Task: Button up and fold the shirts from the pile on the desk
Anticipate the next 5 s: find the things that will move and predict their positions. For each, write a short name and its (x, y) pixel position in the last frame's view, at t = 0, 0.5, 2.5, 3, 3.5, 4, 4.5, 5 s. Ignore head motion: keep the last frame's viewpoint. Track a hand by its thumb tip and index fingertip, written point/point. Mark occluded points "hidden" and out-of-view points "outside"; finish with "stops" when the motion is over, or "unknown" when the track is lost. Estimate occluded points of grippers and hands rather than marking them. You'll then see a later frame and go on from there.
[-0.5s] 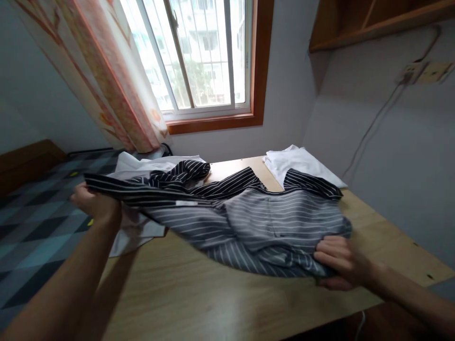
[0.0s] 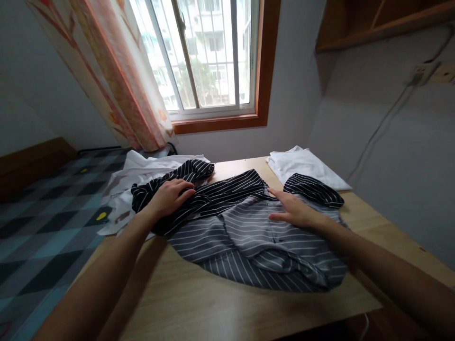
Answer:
black shirt with white stripes: (245, 227) (244, 229) (257, 269) (261, 224) (262, 226) (265, 235) (266, 236) (266, 229)
left hand: (194, 191)/(195, 189) (145, 207)/(153, 198) unknown
right hand: (269, 216)/(265, 190) (254, 213)/(257, 212) (330, 289)/(328, 293) (296, 139)/(302, 132) unknown

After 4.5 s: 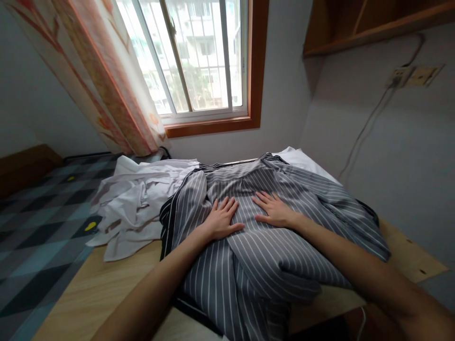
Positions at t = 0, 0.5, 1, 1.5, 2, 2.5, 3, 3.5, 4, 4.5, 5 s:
black shirt with white stripes: (263, 237) (262, 230) (267, 232) (269, 232) (275, 230) (285, 223) (273, 234) (267, 236) (261, 240) (255, 242) (255, 242)
left hand: (246, 226)/(240, 203) (245, 254)/(244, 218) (224, 250)/(224, 225) (177, 238)/(167, 251) (165, 165)/(166, 165) (246, 256)/(237, 236) unknown
right hand: (253, 217)/(251, 198) (267, 272)/(253, 231) (275, 293)/(260, 250) (215, 315)/(214, 301) (237, 225)/(237, 230) (269, 293)/(262, 273) (273, 303)/(265, 287) unknown

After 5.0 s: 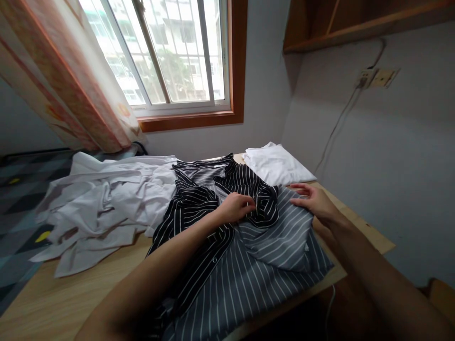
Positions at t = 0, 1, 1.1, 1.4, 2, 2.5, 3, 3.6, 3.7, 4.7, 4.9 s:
black shirt with white stripes: (235, 242) (226, 246) (228, 247) (226, 248) (229, 244) (230, 241) (233, 241) (230, 240) (231, 241) stops
left hand: (258, 210)/(256, 213) (221, 204)/(217, 191) (219, 203)/(213, 193) (214, 226)/(209, 225) (192, 184)/(181, 182) (191, 186)/(180, 170) (189, 179)/(175, 169) (180, 171)/(180, 162) (179, 176)/(178, 166) (176, 165)/(172, 164) (200, 165)/(199, 161)
right hand: (289, 200)/(288, 188) (232, 197)/(227, 181) (228, 199)/(225, 184) (232, 220)/(229, 201) (213, 183)/(219, 168) (244, 161)/(247, 152) (250, 172)/(248, 167) (256, 159)/(253, 152) (262, 165)/(261, 162) (261, 159)/(265, 154) (237, 162)/(235, 158)

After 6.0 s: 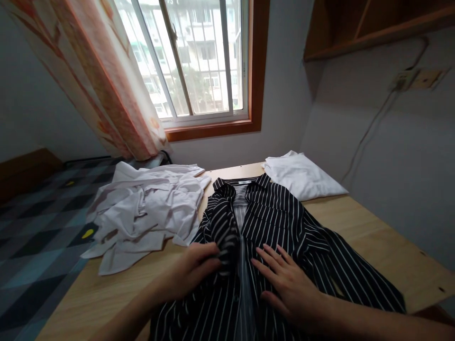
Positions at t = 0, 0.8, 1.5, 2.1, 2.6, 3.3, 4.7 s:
black shirt with white stripes: (252, 258) (259, 253) (257, 251) (258, 249) (260, 251) (261, 255) (261, 250)
left hand: (220, 259)/(213, 271) (226, 184)/(223, 183) (223, 180)/(221, 174) (231, 184)/(233, 184) (236, 187)/(237, 186) (238, 184)/(237, 185) (238, 183)/(240, 184)
right hand: (265, 295)/(250, 264) (258, 178)/(262, 176) (254, 166)/(257, 168) (246, 186)/(251, 187) (244, 186)/(246, 185) (250, 181)/(249, 181) (245, 183)/(246, 185)

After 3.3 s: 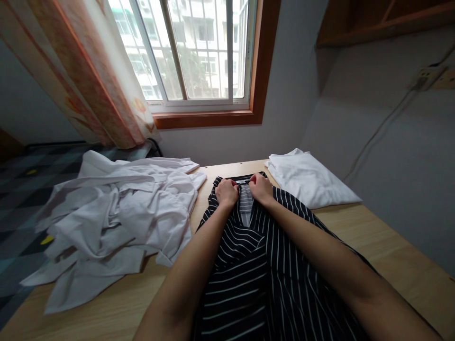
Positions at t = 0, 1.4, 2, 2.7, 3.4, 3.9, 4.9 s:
right hand: (252, 182)/(250, 182) (247, 184)/(247, 187) (247, 186)/(246, 187) (244, 186)/(244, 186) (246, 186)/(245, 187) (244, 187)/(243, 190) (246, 184)/(246, 187)

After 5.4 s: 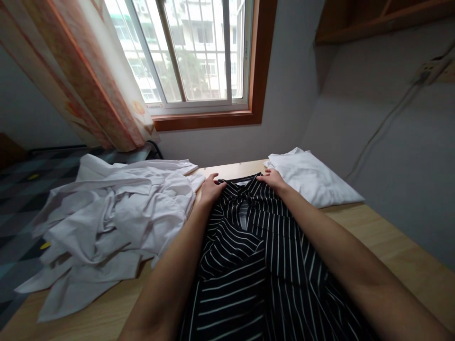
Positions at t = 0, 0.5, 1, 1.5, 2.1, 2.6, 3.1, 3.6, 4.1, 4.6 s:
black shirt with white stripes: (263, 267) (262, 269) (261, 282) (259, 265) (256, 260) (256, 282) (246, 290) (252, 286) stops
left hand: (226, 184)/(219, 176) (215, 182)/(216, 180) (215, 198)/(215, 203) (219, 174)/(213, 185) (230, 193)/(222, 189) (230, 223)/(226, 232) (109, 191)/(96, 185) (239, 262)/(228, 256) (241, 258)/(231, 266) (242, 227)/(240, 223)
right hand: (256, 178)/(261, 171) (265, 179)/(266, 178) (269, 192)/(263, 195) (262, 167)/(261, 169) (255, 184)/(253, 169) (261, 240)/(256, 222) (271, 214)/(268, 214) (292, 187)/(288, 187) (280, 217)/(273, 220) (263, 219)/(264, 218)

